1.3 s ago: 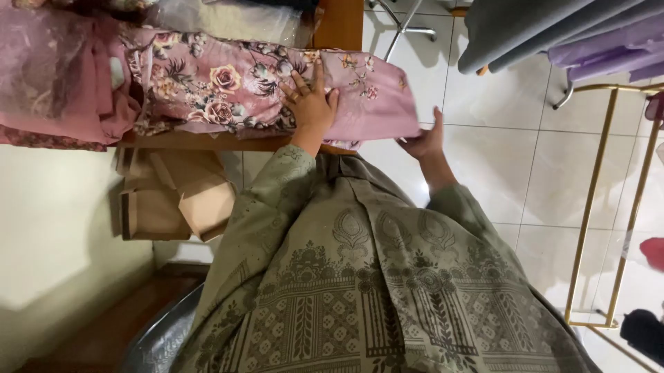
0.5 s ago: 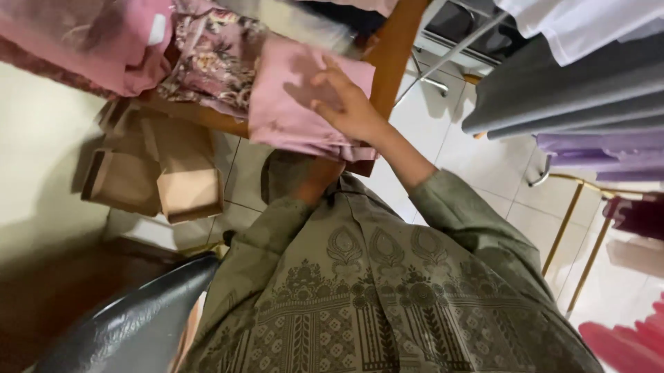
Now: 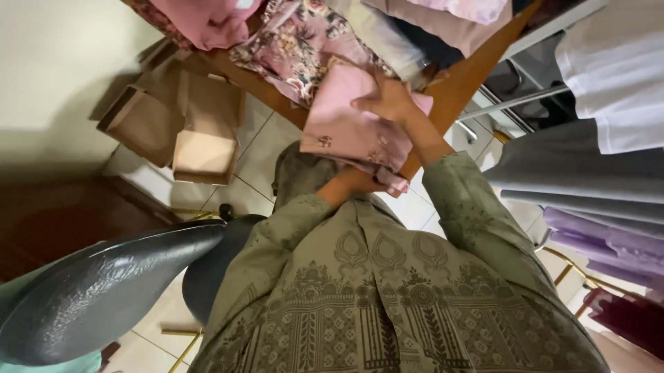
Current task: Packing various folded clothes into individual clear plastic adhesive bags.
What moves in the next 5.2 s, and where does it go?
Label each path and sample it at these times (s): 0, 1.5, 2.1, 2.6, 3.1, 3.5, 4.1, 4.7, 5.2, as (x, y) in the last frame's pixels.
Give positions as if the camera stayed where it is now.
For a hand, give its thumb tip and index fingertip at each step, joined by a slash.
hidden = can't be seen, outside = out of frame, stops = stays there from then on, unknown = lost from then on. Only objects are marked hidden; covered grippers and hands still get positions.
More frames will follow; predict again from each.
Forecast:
pink rose-print garment: (337, 98) (376, 88) (380, 91) (381, 96) (376, 106) (352, 91) (355, 80) (356, 70) (350, 81)
left hand: (404, 188)/(402, 191) (349, 91)/(331, 61) (370, 89)/(375, 61) (372, 89)/(373, 60) (293, 94)/(302, 84) (283, 101)/(312, 83) (353, 114)/(332, 53) (357, 139)/(350, 75) (320, 73)/(280, 46)
right hand: (354, 104)/(370, 65) (397, 112)/(421, 97) (380, 97)/(390, 69) (355, 139)/(368, 96) (355, 142)/(363, 105) (408, 121)/(386, 104) (401, 130)/(401, 118) (365, 112)/(400, 92) (371, 115)/(376, 108)

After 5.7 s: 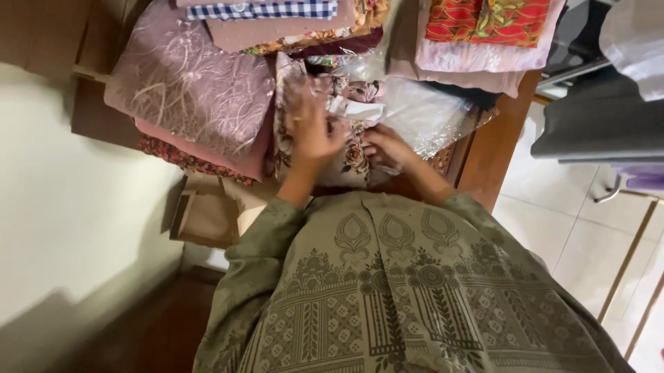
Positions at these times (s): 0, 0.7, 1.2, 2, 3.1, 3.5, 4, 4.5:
stack of clear plastic bags: (423, 116) (425, 115) (430, 120) (427, 132) (406, 116) (463, 130) (462, 136) (460, 144)
left hand: (344, 121)/(326, 80) (372, 155)/(367, 114) (409, 129)/(402, 115) (400, 139)/(393, 141) (322, 153)/(332, 124) (363, 128)/(359, 108) (396, 124)/(369, 79) (410, 165)/(413, 126)
right hand: (363, 136)/(359, 126) (422, 119)/(423, 115) (444, 116)/(442, 112) (472, 68)/(461, 66) (470, 149)/(462, 140) (518, 165)/(524, 162) (508, 160)/(553, 151) (450, 168)/(456, 157)

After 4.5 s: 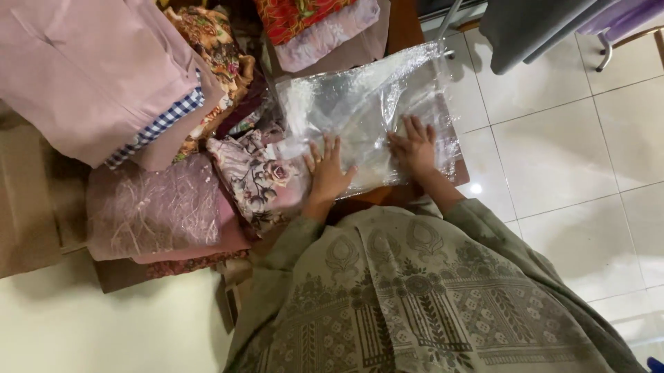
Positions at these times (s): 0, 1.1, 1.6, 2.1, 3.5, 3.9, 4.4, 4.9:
red and gold batik garment: (301, 15) outside outside (490, 68) (517, 113) (492, 116) (503, 117) (442, 112)
single clear plastic bag: hidden hidden hidden hidden (381, 121) (374, 128) (367, 122) (346, 135)
left hand: (354, 166)/(334, 134) (343, 191)/(332, 147) (341, 193)/(335, 149) (346, 184)/(337, 145) (401, 147)/(398, 145) (406, 155)/(398, 152) (388, 144)/(381, 141) (406, 154)/(396, 146)
right hand: (390, 147)/(389, 134) outside outside (497, 103)/(491, 66) (495, 151)/(507, 122) (480, 146)/(484, 120) (497, 146)/(494, 118) (420, 143)/(423, 120)

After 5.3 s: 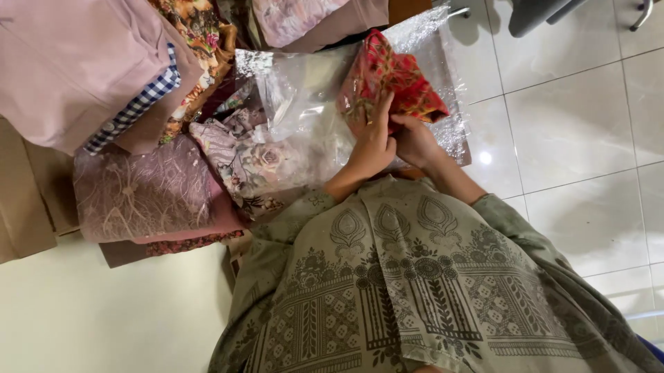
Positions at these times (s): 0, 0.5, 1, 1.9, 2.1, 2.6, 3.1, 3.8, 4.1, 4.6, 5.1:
red and gold batik garment: (394, 83) (399, 102) (397, 117) (421, 118) (429, 94) (404, 136) (366, 87) (371, 105) (398, 121) (380, 102) (385, 110)
single clear plastic bag: (316, 109) (319, 117) (319, 117) (343, 115) (348, 103) (348, 117) (401, 96) (399, 111) (401, 114) (411, 115) (413, 116)
left hand: (391, 137)/(390, 94) (403, 139)/(407, 109) (388, 131)/(397, 88) (412, 99)/(434, 51) (422, 103)/(441, 62) (408, 93)/(418, 48) (471, 160)/(556, 157) (496, 188)/(564, 193) (402, 68)/(394, 16) (442, 129)/(457, 95) (337, 128)/(331, 119)
right hand: (399, 114)/(386, 112) (412, 93)/(445, 69) (412, 115)/(407, 85) (437, 110)/(436, 71) (456, 91)/(462, 51) (424, 120)/(422, 87) (406, 74)/(397, 56) (400, 92)/(387, 82) (419, 105)/(409, 83) (414, 110)/(403, 85) (409, 113)/(399, 104)

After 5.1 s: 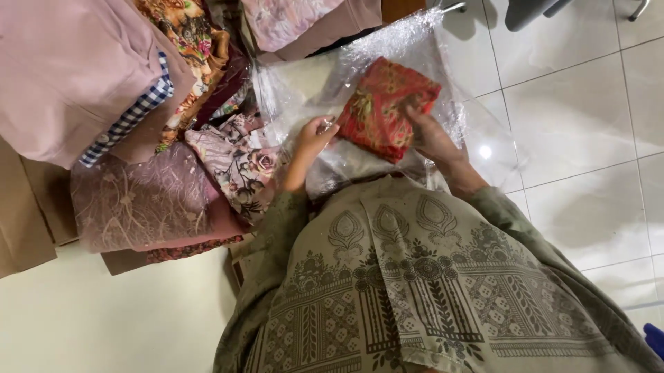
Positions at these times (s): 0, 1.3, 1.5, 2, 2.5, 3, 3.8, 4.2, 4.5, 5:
red and gold batik garment: (387, 108) (376, 110) (371, 118) (393, 104) (393, 104) (393, 104) (393, 104) (419, 114) (403, 120) (403, 121)
single clear plastic bag: (415, 114) (414, 111) (400, 116) (411, 102) (415, 111) (401, 111) (400, 109) (425, 114) (421, 109) (417, 100)
left hand: (338, 127)/(333, 119) (331, 143)/(323, 136) (332, 149)/(306, 122) (380, 138)/(370, 97) (387, 147)/(367, 111) (362, 148)/(347, 116) (379, 153)/(369, 111) (386, 117)/(384, 95) (398, 54)/(387, 59) (385, 74)/(389, 71)
right hand: (411, 111)/(400, 102) (432, 104)/(430, 76) (451, 122)/(441, 103) (528, 80)/(528, 58) (423, 155)/(417, 137) (425, 164)/(421, 147) (436, 160)/(436, 153) (455, 138)/(459, 137) (451, 149)/(454, 149) (464, 129)/(464, 124)

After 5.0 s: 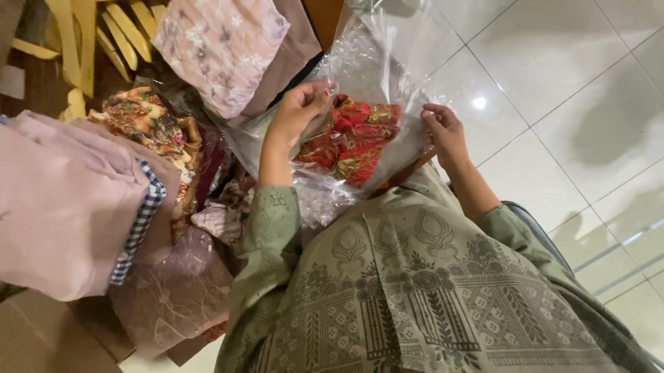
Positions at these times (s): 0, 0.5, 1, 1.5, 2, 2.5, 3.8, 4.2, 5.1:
red and gold batik garment: (353, 138) (343, 157) (330, 144) (321, 137) (356, 128) (353, 101) (357, 114) (348, 74) (350, 101)
single clear plastic bag: (368, 104) (355, 101) (340, 102) (326, 95) (339, 90) (337, 71) (339, 94) (339, 69) (348, 103)
left hand: (325, 95)/(330, 88) (338, 128)/(327, 103) (301, 140)/(301, 132) (274, 147)/(264, 131) (252, 122)/(257, 125) (242, 99)/(222, 83) (294, 164)/(259, 117) (266, 112)/(264, 100) (310, 176)/(311, 152)
right hand: (425, 114)/(425, 107) (376, 32)/(384, 18) (505, 26)/outside (378, 65)/(379, 65) (423, 42)/(425, 38) (425, 7)/(451, 7) (405, 91)/(406, 44) (422, 37)/(417, 31) (415, 140)/(391, 132)

